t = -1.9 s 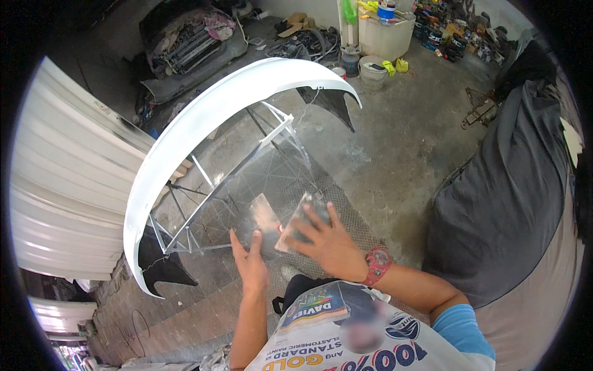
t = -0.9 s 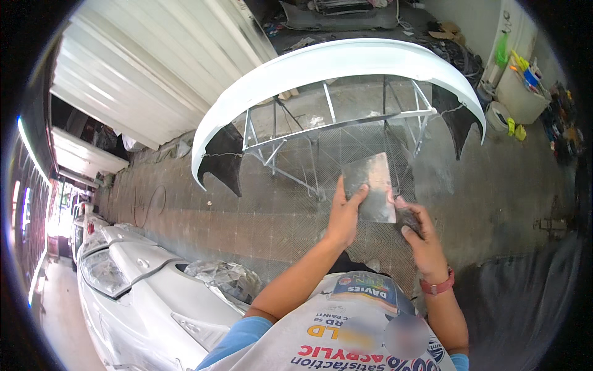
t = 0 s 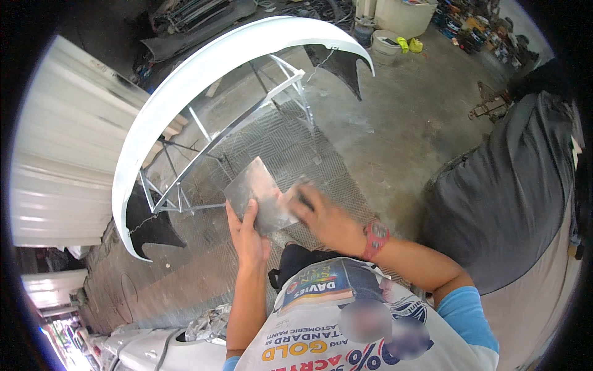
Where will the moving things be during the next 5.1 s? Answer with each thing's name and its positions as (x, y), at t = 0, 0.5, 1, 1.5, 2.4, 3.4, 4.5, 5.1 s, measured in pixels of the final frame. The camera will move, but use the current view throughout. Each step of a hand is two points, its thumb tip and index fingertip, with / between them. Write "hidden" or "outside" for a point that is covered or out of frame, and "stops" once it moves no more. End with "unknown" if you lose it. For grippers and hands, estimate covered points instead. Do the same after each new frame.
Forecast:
metal putty scraper: (260, 195) (248, 179) (231, 222) (294, 215) (260, 197) (303, 185) (336, 84) (345, 87)
metal putty scraper: (298, 196) (303, 215) (437, 163) (337, 203) (314, 180) (342, 179) (371, 94) (384, 72)
left hand: (253, 202)/(239, 187) (236, 186)/(217, 178) (220, 225)/(217, 215) (286, 206)/(279, 185) (252, 199)/(233, 187) (296, 186)/(284, 168) (335, 85)/(315, 83) (348, 84)/(323, 89)
right hand: (309, 217)/(284, 202) (308, 213)/(295, 186) (445, 162)/(441, 149) (342, 194)/(331, 176) (317, 202)/(296, 185) (346, 196)/(334, 168) (376, 111)/(355, 94) (400, 89)/(383, 77)

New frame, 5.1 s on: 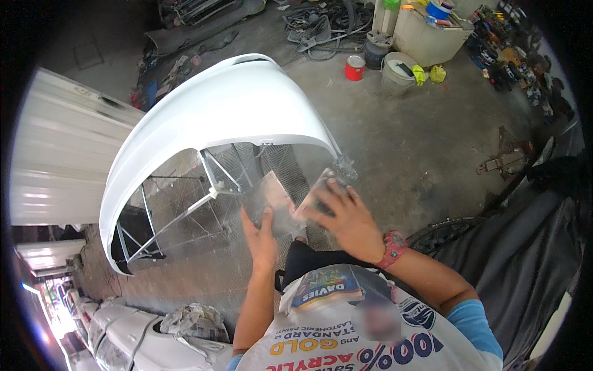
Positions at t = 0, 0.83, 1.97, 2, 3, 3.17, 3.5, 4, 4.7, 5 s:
metal putty scraper: (270, 204) (278, 245) (239, 267) (241, 268) (233, 267) (246, 270) (227, 260) (263, 237) (281, 208) (272, 199)
metal putty scraper: (318, 196) (319, 233) (258, 283) (268, 273) (266, 264) (265, 269) (273, 292) (319, 213) (325, 190) (330, 179)
left hand: (266, 209)/(247, 200) (272, 250)/(257, 236) (232, 277)/(225, 262) (234, 279)/(226, 262) (225, 276)/(216, 258) (233, 276)/(226, 257) (219, 268)/(208, 254) (253, 245)/(243, 228) (279, 212)/(254, 204) (272, 201)/(242, 202)
right hand: (333, 222)/(308, 210) (323, 250)/(303, 237) (281, 298)/(257, 291) (282, 292)/(259, 280) (278, 283)/(253, 270) (280, 281)/(258, 265) (271, 297)/(259, 273) (328, 226)/(318, 208) (329, 211)/(311, 202) (335, 202)/(316, 196)

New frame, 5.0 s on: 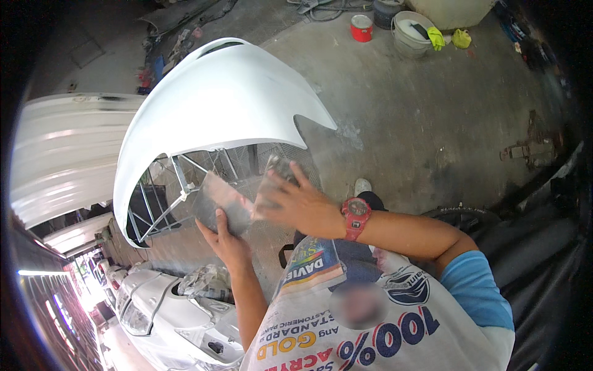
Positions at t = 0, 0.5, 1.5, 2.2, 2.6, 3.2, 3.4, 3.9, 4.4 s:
metal putty scraper: (224, 205) (202, 211) (224, 198) (226, 233) (229, 228) (229, 231) (223, 228) (216, 241) (233, 213)
metal putty scraper: (275, 187) (234, 238) (261, 195) (244, 229) (237, 202) (258, 202) (250, 212) (244, 233) (261, 198)
left hand: (218, 211)/(202, 206) (204, 222)/(187, 216) (231, 212)/(218, 209) (218, 244)/(211, 239) (221, 238)/(211, 238) (223, 241)/(211, 235) (219, 239)/(208, 243) (210, 245)/(202, 246) (220, 223)/(220, 213)
right hand: (279, 211)/(257, 207) (263, 258)/(234, 264) (288, 198)/(254, 211) (256, 233)/(226, 227) (259, 212)/(228, 205) (265, 225)/(240, 220) (268, 227)/(244, 231) (268, 257)/(244, 263) (268, 205)/(243, 192)

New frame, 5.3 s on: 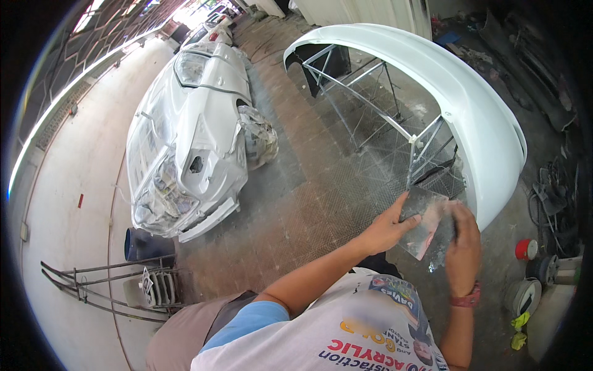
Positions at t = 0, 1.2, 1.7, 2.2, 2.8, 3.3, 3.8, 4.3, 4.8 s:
metal putty scraper: (423, 222) (395, 191) (398, 210) (398, 198) (385, 182) (394, 195) (392, 190) (400, 173) (393, 126)
metal putty scraper: (450, 223) (431, 231) (428, 225) (438, 233) (413, 224) (438, 225) (423, 231) (437, 215) (425, 158)
left hand: (418, 215)/(406, 190) (395, 192)/(375, 176) (392, 203)/(381, 184) (394, 193)/(394, 177) (385, 187)/(374, 162) (392, 193)/(383, 169) (386, 190)/(374, 172) (395, 166)/(394, 155) (387, 119)/(391, 114)
right hand: (455, 238)/(455, 213) (430, 250)/(418, 230) (425, 241)/(430, 212) (451, 231)/(452, 213) (396, 239)/(393, 224) (421, 243)/(425, 219) (414, 250)/(407, 227) (427, 234)/(438, 206) (413, 168)/(432, 157)

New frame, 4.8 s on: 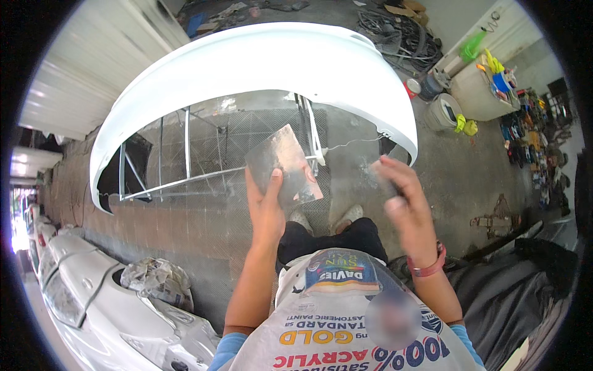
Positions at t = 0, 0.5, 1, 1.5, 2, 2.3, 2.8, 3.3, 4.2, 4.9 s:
metal putty scraper: (284, 167) (279, 156) (278, 152) (238, 168) (247, 177) stops
metal putty scraper: (386, 181) (348, 183) (365, 162) (373, 129) (368, 116) (372, 119) (371, 113) (372, 111) (356, 103) (357, 103)
left hand: (276, 171)/(262, 156) (272, 161)/(255, 149) (270, 155)/(250, 147) (228, 172)/(216, 162) (237, 181)/(227, 169) (231, 176)/(221, 165) (234, 177)/(225, 165) (234, 177)/(226, 164) (236, 177)/(227, 166) (234, 180)/(227, 169)
right hand: (394, 205)/(386, 170) (338, 214)/(326, 195) (355, 196)/(342, 176) (353, 147)/(345, 128) (349, 132)/(338, 119) (355, 135)/(342, 121) (357, 129)/(343, 118) (362, 131)/(343, 116) (345, 131)/(334, 117) (371, 133)/(358, 126)

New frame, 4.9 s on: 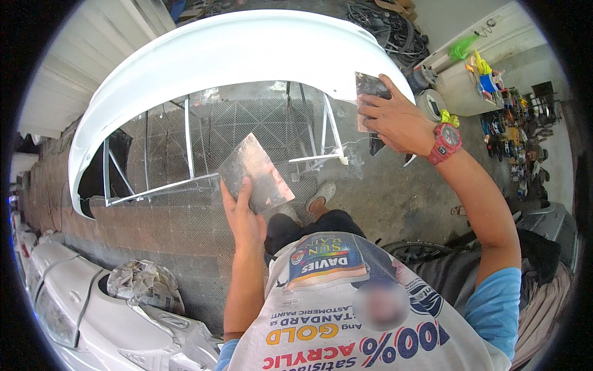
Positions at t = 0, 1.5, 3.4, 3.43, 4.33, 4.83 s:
metal putty scraper: (255, 173) (334, 155) (381, 150) (380, 150) (393, 146) (382, 149)
metal putty scraper: (372, 102) (395, 204) (381, 175) (381, 174) (389, 182) (386, 172)
left hand: (245, 179)/(232, 167) (335, 150)/(322, 135) (395, 149)/(374, 134) (395, 149)/(374, 133) (398, 150)/(389, 134) (388, 149)/(380, 136)
right hand: (384, 133)/(371, 125) (403, 206)/(397, 193) (366, 170)/(379, 165) (367, 169)/(379, 164) (377, 189)/(385, 175) (375, 171)/(387, 165)

